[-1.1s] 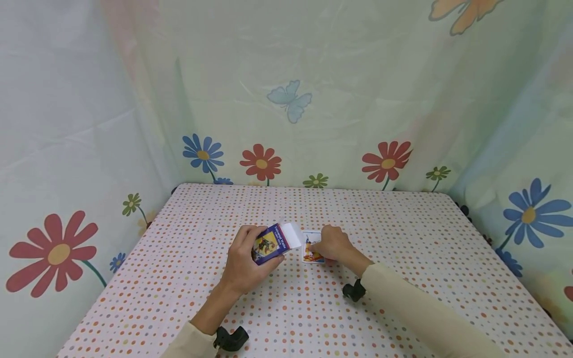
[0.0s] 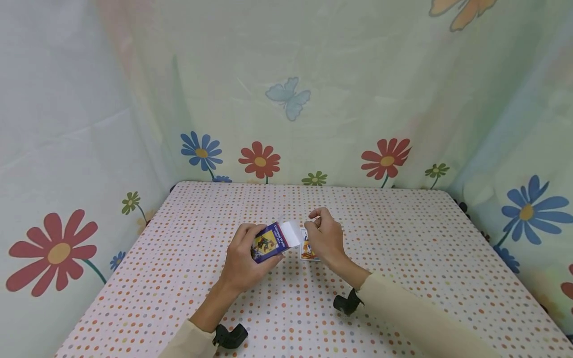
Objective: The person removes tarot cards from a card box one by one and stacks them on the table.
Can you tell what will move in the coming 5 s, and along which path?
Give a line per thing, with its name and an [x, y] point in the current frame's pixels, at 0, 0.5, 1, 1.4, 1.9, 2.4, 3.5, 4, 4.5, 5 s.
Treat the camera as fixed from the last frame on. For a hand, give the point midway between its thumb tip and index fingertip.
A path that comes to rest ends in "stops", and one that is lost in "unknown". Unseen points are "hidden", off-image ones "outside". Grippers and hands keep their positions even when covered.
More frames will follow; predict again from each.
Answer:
dark tarot card with horizontal swords: hidden hidden hidden hidden [289, 231] [294, 229] [309, 227] [313, 240] stops
right hand: [321, 221] [299, 234] [302, 242] [304, 243] [305, 235] [314, 222] [331, 215] [332, 222] [330, 225] [327, 227]

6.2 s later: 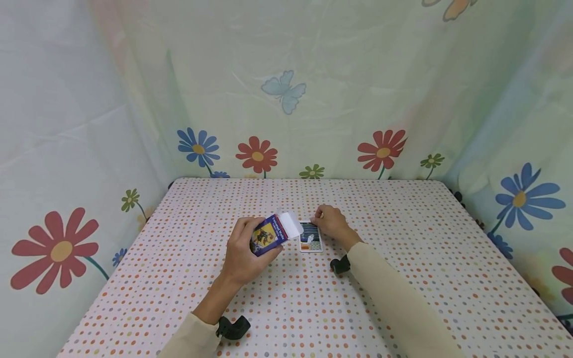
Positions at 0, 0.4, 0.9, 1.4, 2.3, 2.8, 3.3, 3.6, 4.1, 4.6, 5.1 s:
right hand: [327, 219] [328, 215] [323, 212] [310, 209] [297, 221] [297, 229] [300, 234] [300, 234] [304, 233] [314, 224] [319, 217]

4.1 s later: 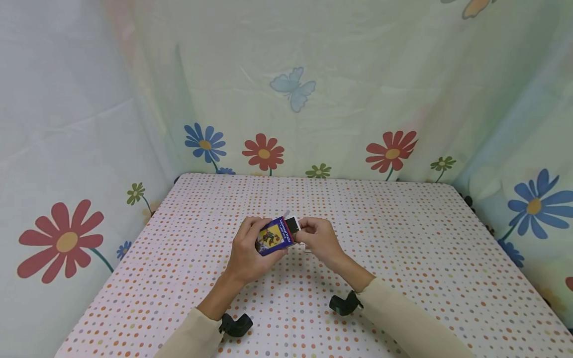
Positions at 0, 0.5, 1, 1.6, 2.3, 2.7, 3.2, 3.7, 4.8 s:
black, blue and red tarot card: [293, 225] [297, 224] [299, 223] [310, 221] [315, 226] [315, 231] stops
right hand: [308, 233] [318, 224] [324, 217] [335, 209] [337, 212] [333, 214] [330, 217] [330, 219] [329, 222]

